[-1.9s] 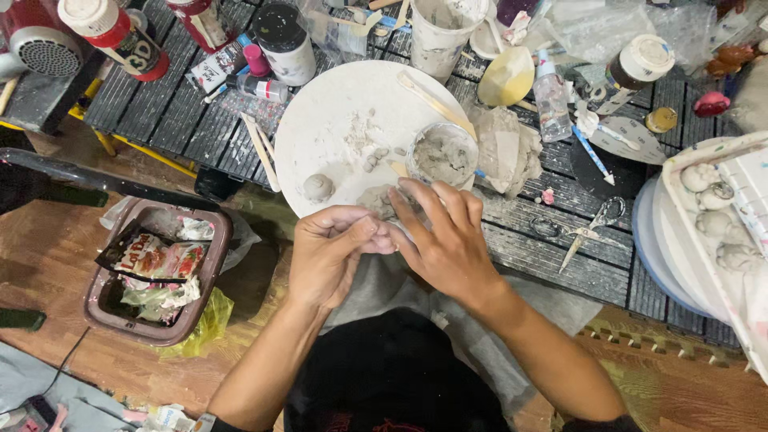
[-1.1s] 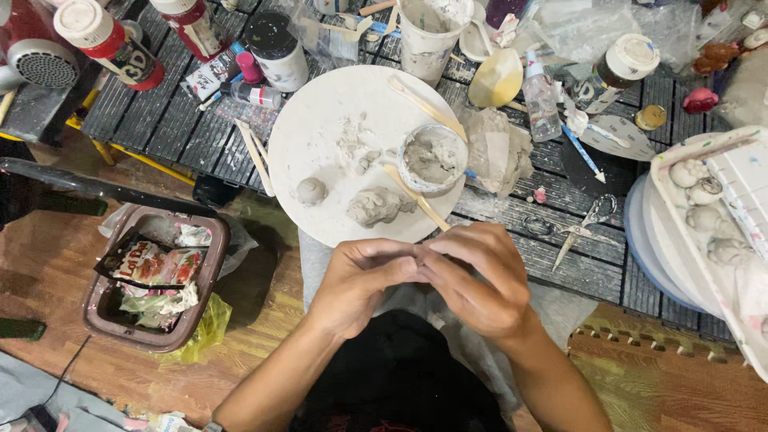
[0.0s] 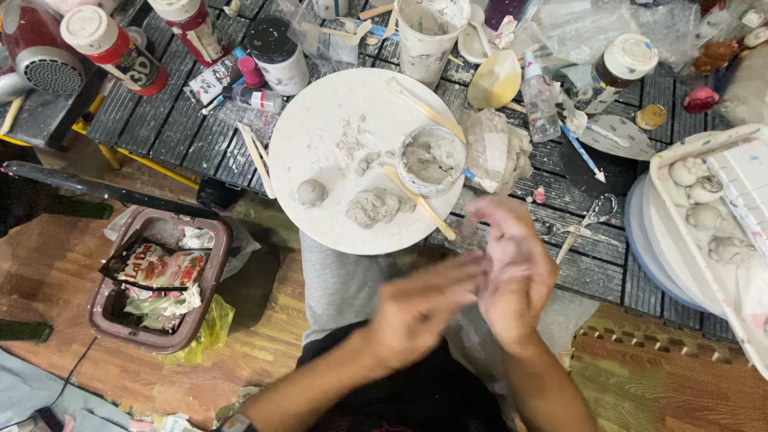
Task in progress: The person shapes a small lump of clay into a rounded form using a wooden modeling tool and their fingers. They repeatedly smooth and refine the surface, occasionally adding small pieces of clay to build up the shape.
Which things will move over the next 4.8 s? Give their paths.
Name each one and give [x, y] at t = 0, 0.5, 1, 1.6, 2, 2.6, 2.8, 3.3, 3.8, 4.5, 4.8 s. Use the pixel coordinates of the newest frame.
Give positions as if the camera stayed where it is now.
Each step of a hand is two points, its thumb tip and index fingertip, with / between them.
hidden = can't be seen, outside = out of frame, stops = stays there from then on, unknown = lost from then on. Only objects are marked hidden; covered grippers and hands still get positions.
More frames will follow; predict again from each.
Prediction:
left hand: [469, 294]/[488, 285] [394, 249]/[489, 212] [397, 256]/[490, 226] [388, 259]/[471, 226] [382, 277]/[448, 229] [399, 241]/[474, 219] [349, 320]/[424, 239] [391, 255]/[461, 226] [398, 238]/[458, 224] [389, 211]/[467, 197] [434, 274]/[471, 258]
right hand: [524, 256]/[486, 233] outside/[388, 329] [389, 416]/[367, 309] [405, 422]/[415, 296] [394, 417]/[418, 291] [390, 404]/[424, 278] [391, 403]/[424, 278] [390, 394]/[431, 275] [392, 371]/[423, 231] [419, 308]/[427, 287] [442, 316]/[459, 304]

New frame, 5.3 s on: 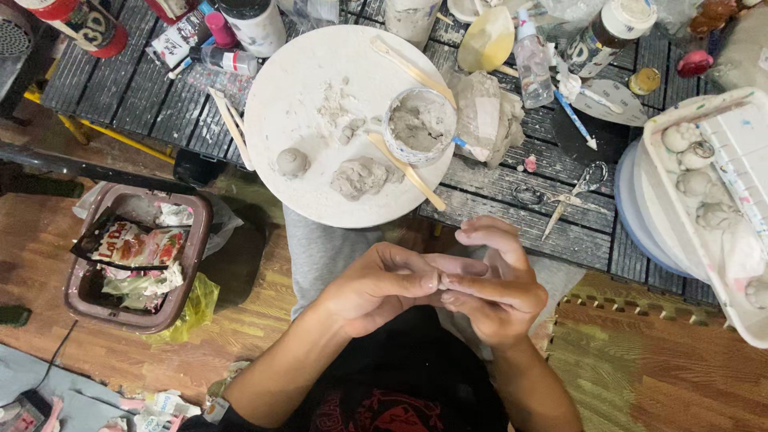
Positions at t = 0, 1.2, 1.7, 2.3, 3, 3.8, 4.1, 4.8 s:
rounded grey clay figure: [292, 162] [292, 162] [292, 162] [292, 162] [292, 162] [292, 162] [292, 162] [297, 178]
tiny grey clay piece: [442, 281] [445, 279] [443, 272] [442, 271] [444, 280] [437, 277] [442, 266] [440, 265]
left hand: [427, 278]/[452, 279] [428, 276]/[447, 272] [430, 279]/[440, 272] [429, 275]/[441, 272] [427, 275]/[440, 280] [423, 280]/[433, 273] [370, 240]/[373, 216] [313, 199]/[295, 153]
right hand: [437, 304]/[450, 283] [450, 294]/[455, 276] [445, 287]/[443, 264] [446, 288]/[445, 264] [443, 298]/[449, 278] [435, 288]/[438, 269] [444, 272]/[448, 260] [441, 264]/[440, 250]

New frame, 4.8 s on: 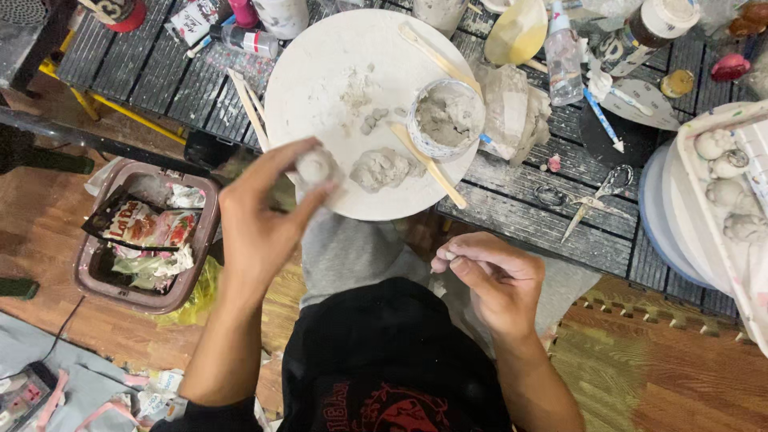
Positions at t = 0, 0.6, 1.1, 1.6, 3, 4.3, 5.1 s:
rounded grey clay figure: [316, 167] [405, 251] [409, 267] [414, 279] [423, 277] [433, 274] [436, 286]
tiny grey clay piece: [455, 263] [421, 274] [425, 287] [428, 298] hidden hidden hidden
left hand: [330, 189]/[314, 141] [407, 279]/[412, 223] [410, 295]/[420, 241] [415, 307]/[428, 254] [425, 303]/[431, 254] [416, 302]/[427, 247] [423, 316]/[433, 264]
right hand: [455, 261]/[456, 248] [415, 290]/[427, 268] [422, 298]/[439, 284] [422, 310]/[439, 295] [442, 301]/[453, 261] [426, 332]/[450, 300] [434, 348]/[463, 309]

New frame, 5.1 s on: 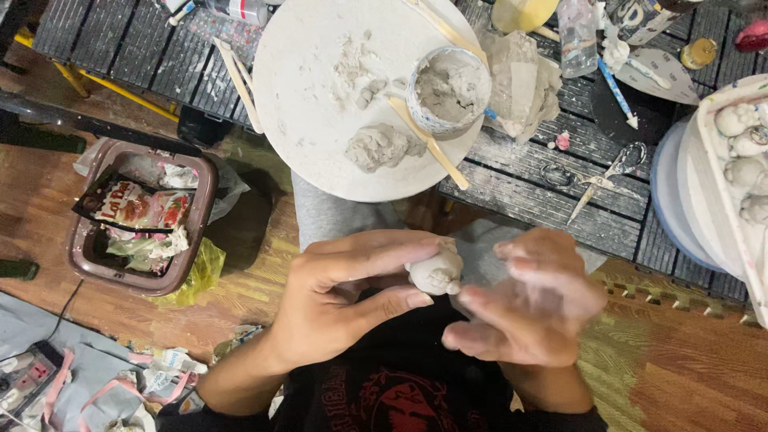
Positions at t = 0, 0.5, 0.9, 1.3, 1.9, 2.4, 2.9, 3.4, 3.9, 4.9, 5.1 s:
rounded grey clay figure: [436, 271] [440, 276] [441, 283] [437, 275] [441, 279] [446, 291] [444, 283] [444, 288] [447, 277] [445, 304] [443, 297]
left hand: [422, 301]/[433, 248] [426, 306]/[436, 257] [421, 307]/[441, 255] [416, 298]/[434, 245] [420, 306]/[438, 251] [423, 320]/[443, 263] [421, 307]/[439, 251] [424, 315]/[441, 261] [414, 278]/[458, 237] [435, 334]/[473, 273] [437, 337]/[468, 263]
right hand: [433, 333]/[464, 295] [443, 310]/[466, 305] [455, 317]/[480, 306] [447, 342]/[472, 305] [444, 360]/[466, 299] [470, 384]/[487, 314] [452, 375]/[469, 308] [444, 322]/[468, 313] [544, 261]/[553, 251] [556, 248]/[560, 242] [547, 254]/[550, 249]

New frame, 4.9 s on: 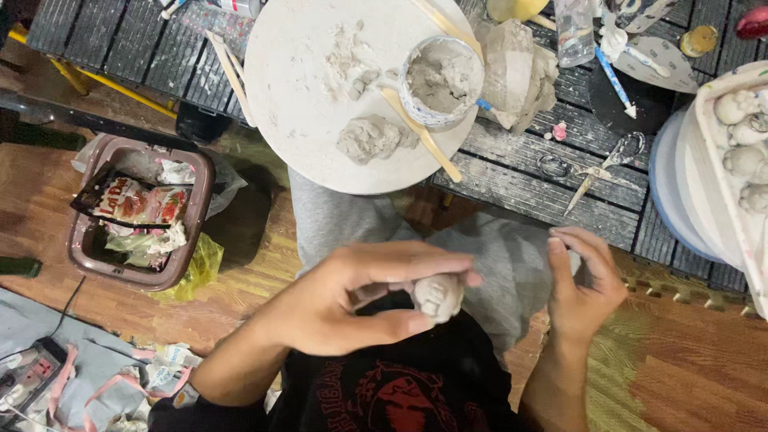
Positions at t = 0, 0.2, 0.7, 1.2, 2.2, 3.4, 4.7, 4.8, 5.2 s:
rounded grey clay figure: [438, 295] [436, 288] [438, 296] [431, 301] [394, 258] [408, 217] [433, 246] [435, 246] [439, 259]
wooden modeling knife: [422, 134] [422, 134] [422, 134] [422, 134] [422, 134] [488, 175] [537, 322] [574, 318] [581, 294]
left hand: [427, 325]/[466, 264] [430, 329]/[461, 254] [435, 340]/[466, 269] [436, 345]/[463, 279] [402, 277]/[414, 245] [407, 231]/[417, 194] [428, 280]/[441, 224] [429, 278]/[441, 225] [432, 300]/[448, 248]
right hand: [555, 240]/[559, 235] [545, 247]/[548, 242] [511, 262]/[497, 280] [502, 261]/[487, 272] [509, 164]/[515, 151] [500, 177]/[494, 178] [557, 345]/[540, 311] [605, 346]/[570, 318] [595, 293]/[562, 284]

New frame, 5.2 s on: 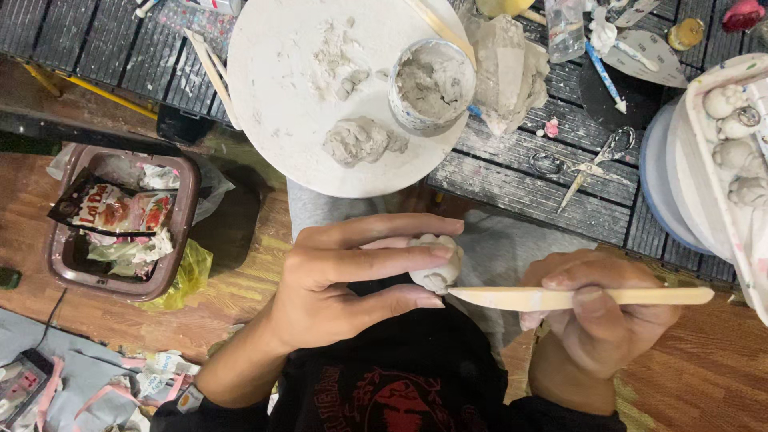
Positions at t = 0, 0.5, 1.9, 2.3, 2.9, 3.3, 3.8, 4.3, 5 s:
rounded grey clay figure: [436, 264] [436, 272] [435, 283] [437, 285] [437, 288] [435, 289] [432, 283] [429, 268] [431, 231]
wooden modeling knife: [581, 298] [584, 294] [570, 274] [584, 286] [568, 291] [578, 301] [576, 299] [565, 294] [570, 293]
left hand: [430, 305]/[445, 253] [431, 313]/[447, 263] [439, 328]/[457, 280] [435, 325]/[448, 264] [435, 330]/[447, 281] [434, 329]/[442, 286] [429, 323]/[435, 283] [422, 306]/[433, 260] [422, 274]/[427, 205]
right hand: [591, 292]/[558, 283] [606, 288]/[574, 285] [596, 255]/[560, 274] [625, 280]/[584, 281] [597, 273]/[564, 285] [605, 289]/[568, 296] [598, 286]/[571, 286] [590, 286]/[558, 277] [570, 303]/[560, 273]

